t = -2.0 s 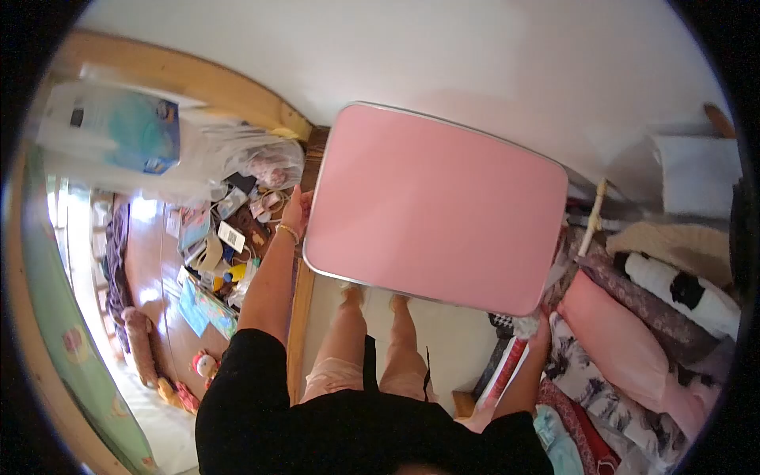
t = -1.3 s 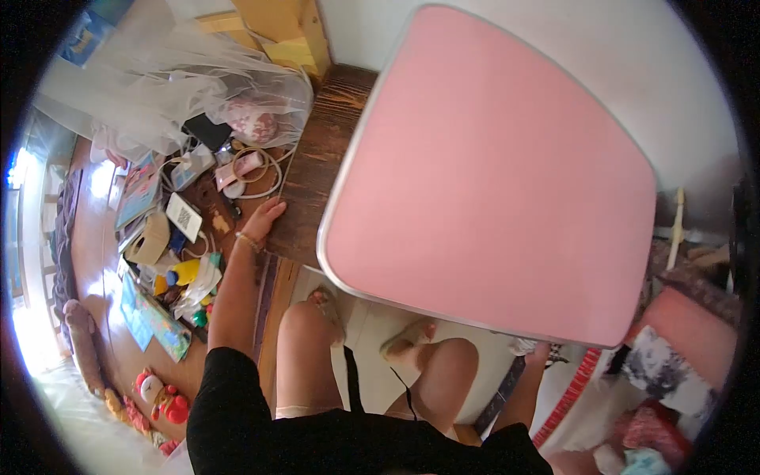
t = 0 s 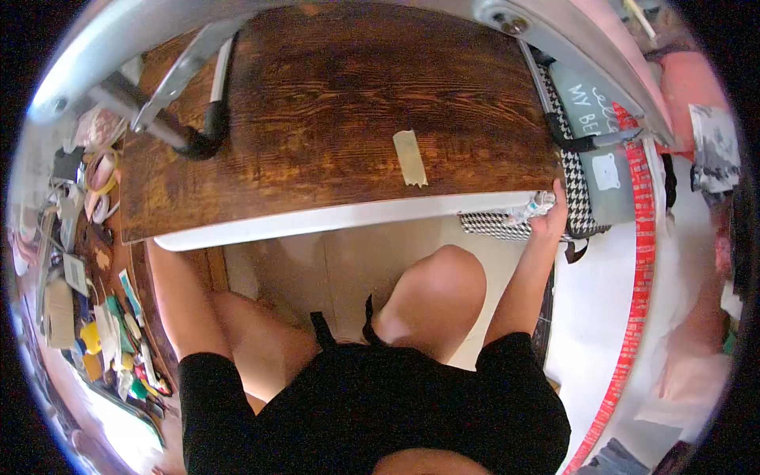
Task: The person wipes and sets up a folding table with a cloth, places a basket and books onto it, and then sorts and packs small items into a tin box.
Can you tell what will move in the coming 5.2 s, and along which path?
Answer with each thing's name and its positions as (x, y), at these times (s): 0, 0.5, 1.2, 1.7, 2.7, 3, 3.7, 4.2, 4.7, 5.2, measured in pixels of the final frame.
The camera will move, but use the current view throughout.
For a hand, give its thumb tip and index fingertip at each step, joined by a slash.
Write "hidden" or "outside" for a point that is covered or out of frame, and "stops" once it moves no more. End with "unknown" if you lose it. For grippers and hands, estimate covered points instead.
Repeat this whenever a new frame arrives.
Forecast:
white patterned cloth: (534, 207) (540, 201) (553, 203) (544, 209) (537, 207) (545, 202) (552, 206) (535, 213) stops
dark wood-top nightstand: (350, 119) (352, 122) (286, 129) (273, 125) (364, 119) (381, 120) (347, 130) (311, 117) (306, 111) (310, 106)
left hand: (138, 168)/(154, 150) (145, 171)/(160, 153) (146, 166)/(164, 145) (152, 160)/(170, 139) (131, 163)/(148, 143) (131, 166)/(148, 146) (144, 167)/(153, 156) (148, 140)/(170, 120) (147, 140)/(171, 121) (143, 125)/(169, 110)
right hand: (557, 180)/(548, 168) (561, 180)/(552, 170) (569, 182)/(561, 175) (563, 184)/(561, 175) (561, 181)/(560, 171) (566, 182)/(568, 173) (573, 185)/(580, 185) (564, 190)/(557, 186) (566, 185)/(555, 180) (565, 184)/(550, 175)

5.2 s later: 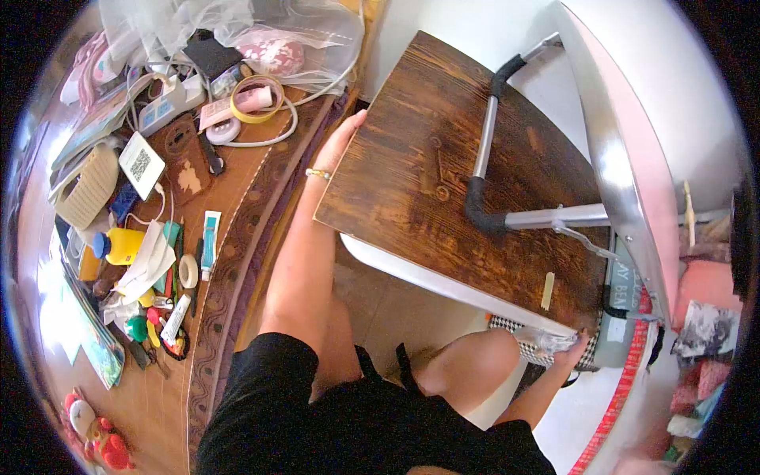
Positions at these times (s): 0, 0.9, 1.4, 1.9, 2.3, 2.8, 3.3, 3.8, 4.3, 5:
pink folding table: (635, 154) (635, 154) (635, 154) (603, 169) (604, 189) (624, 183) (622, 183) (620, 182) (624, 184) (620, 166)
white patterned cloth: (558, 341) (554, 344) (579, 348) (588, 333) (589, 332) (585, 332) (585, 335) (593, 344) (652, 349) (586, 343)
dark wood-top nightstand: (481, 202) (486, 196) (498, 227) stops
left hand: (362, 109)/(388, 118) (366, 117)/(368, 114) (484, 233)/(492, 189) (489, 230)/(497, 212) (502, 237)/(505, 219) (506, 238)/(515, 215) (514, 238)/(522, 216) (486, 232)/(494, 199) (462, 237)/(472, 207) (483, 250)/(497, 210)
right hand: (586, 328)/(578, 319) (587, 328)/(585, 326) (608, 325)/(611, 328) (617, 309)/(618, 314) (617, 307)/(619, 311) (618, 309)/(620, 315) (616, 313)/(618, 317) (622, 327)/(624, 327) (686, 332)/(696, 324) (613, 320)/(617, 315)

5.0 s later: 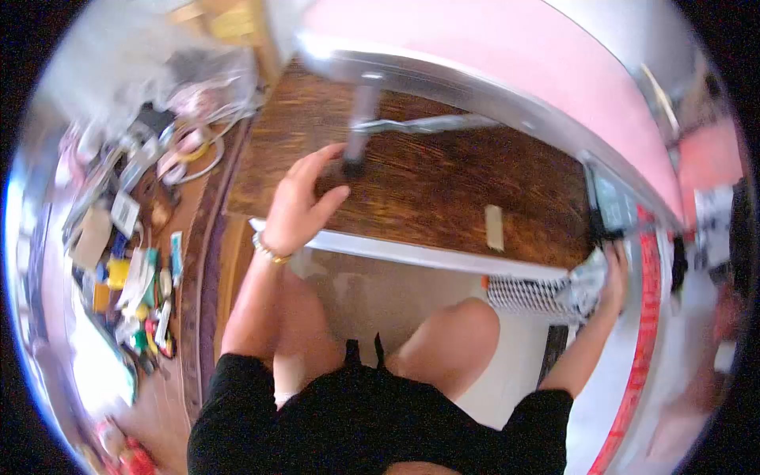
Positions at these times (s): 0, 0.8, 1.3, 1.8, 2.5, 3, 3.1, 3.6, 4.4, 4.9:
pink folding table: (522, 59) (488, 30) outside (439, 29) outside (349, 2) (359, 9) (443, 50) (479, 54) (460, 64)
white patterned cloth: (587, 283) (585, 271) (563, 266) (551, 266) (547, 266) (544, 268) (543, 261) (547, 264) (548, 273) (544, 270)
left hand: (342, 190)/(337, 148) (347, 180)/(342, 138) (264, 172)/(256, 143) (252, 161)/(245, 140) (253, 162)/(239, 140) (244, 161)/(229, 143) (247, 165)/(234, 145) (250, 160)/(244, 141) (255, 151)/(250, 137) (258, 150)/(254, 135)
right hand: (609, 246)/(617, 239) (604, 231)/(604, 226) (576, 223)/(577, 216) (566, 214)/(570, 211) (567, 213)/(570, 208) (562, 215)/(570, 210) (561, 212)/(566, 208) (557, 221)/(561, 224) (563, 241)/(572, 223) (563, 234)/(570, 222)

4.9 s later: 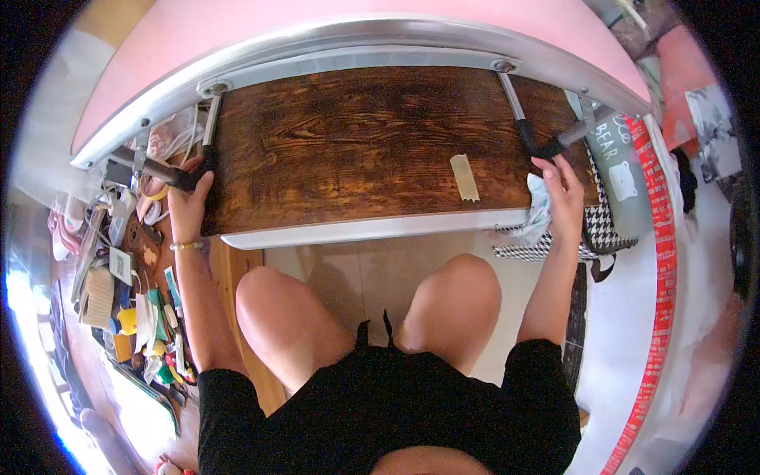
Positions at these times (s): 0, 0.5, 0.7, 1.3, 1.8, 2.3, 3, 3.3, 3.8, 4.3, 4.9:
pink folding table: (356, 18) (343, 15) (335, 18) outside outside (393, 17) outside stops
white patterned cloth: (534, 214) (531, 207) (535, 203) (577, 213) (580, 203) (575, 205) (570, 251) (596, 263) (526, 250) (544, 177) (172, 261)
left hand: (207, 172)/(200, 159) (207, 176)/(200, 162) (211, 179)/(205, 171) (302, 160)/(297, 153) (320, 159)/(312, 143) (310, 164)/(295, 136) (326, 225)/(334, 212) (412, 243)/(442, 213) (451, 263)/(456, 211) (229, 230)/(235, 217) (205, 264)/(200, 252)
right hand: (546, 169)/(553, 154) (549, 162)/(549, 149) (554, 161)/(554, 150) (602, 179)/(607, 175) (601, 165)/(602, 158) (597, 169)/(607, 166) (611, 246)/(597, 226) (528, 237)/(518, 189) (449, 248)/(455, 212) (544, 171)/(558, 152) (227, 266)/(207, 256)

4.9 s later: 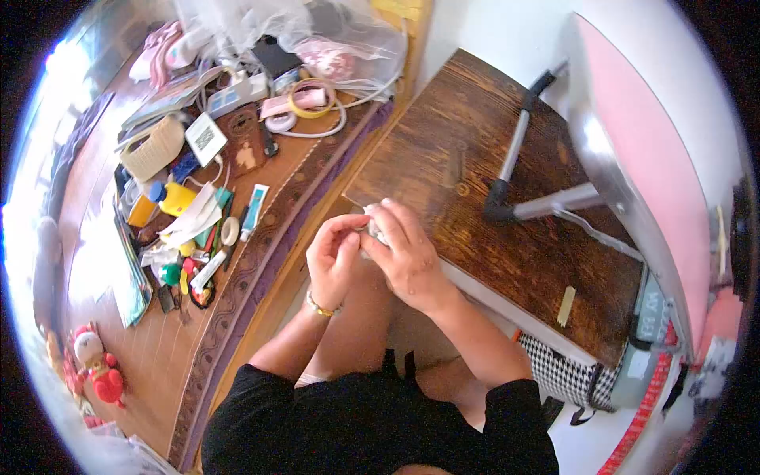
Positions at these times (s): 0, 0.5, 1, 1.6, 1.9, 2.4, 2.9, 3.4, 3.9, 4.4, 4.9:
white patterned cloth: (375, 228) (248, 274) (179, 351) (156, 335) (142, 324) stops
left hand: (355, 235)/(357, 218) (249, 265)/(268, 254) (182, 345)/(171, 330) (213, 123)/(183, 133) (215, 131)/(186, 131) (205, 120)/(197, 135) (204, 125)/(197, 132) (210, 131)/(198, 129) (199, 116)/(199, 130) (198, 127)/(195, 124) (204, 117)/(203, 130)
right hand: (376, 253)/(369, 231) (335, 263)/(338, 259) (366, 255)/(356, 250) (383, 228)/(379, 221) (381, 231)/(378, 221) stops

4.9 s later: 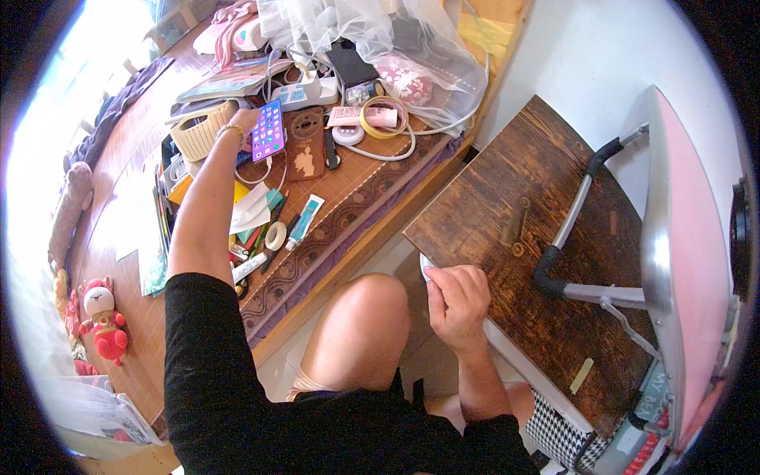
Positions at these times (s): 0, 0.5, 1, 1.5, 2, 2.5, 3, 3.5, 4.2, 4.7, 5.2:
white patterned cloth: (172, 324) (172, 324) (172, 324) (172, 324) (195, 321) (389, 297) (531, 375) (576, 451) (565, 433) (568, 437) (567, 450)
dark wood-top nightstand: (541, 255) (541, 255) (541, 255) (541, 255) (541, 255) (541, 255) (541, 255) (541, 255) (557, 311) (539, 322) (550, 278)
left hand: (267, 110)/(263, 122) (284, 121)/(257, 107) (286, 118)/(260, 106) (134, 268)/(132, 263) (206, 330)/(189, 319) (331, 292)/(330, 262) (537, 406)/(557, 369) (418, 216)/(422, 203) (440, 232)/(443, 224) (436, 240)/(442, 227) (423, 240)/(435, 242)
right hand: (432, 281)/(433, 271) (432, 282)/(431, 270) (430, 283)/(431, 270) (428, 286)/(426, 275) (426, 286)/(425, 275) (465, 338)/(466, 331) (528, 400)/(553, 379) (589, 468)/(597, 451) (586, 435)/(584, 428) (589, 438)/(589, 433) (581, 450)/(588, 443)

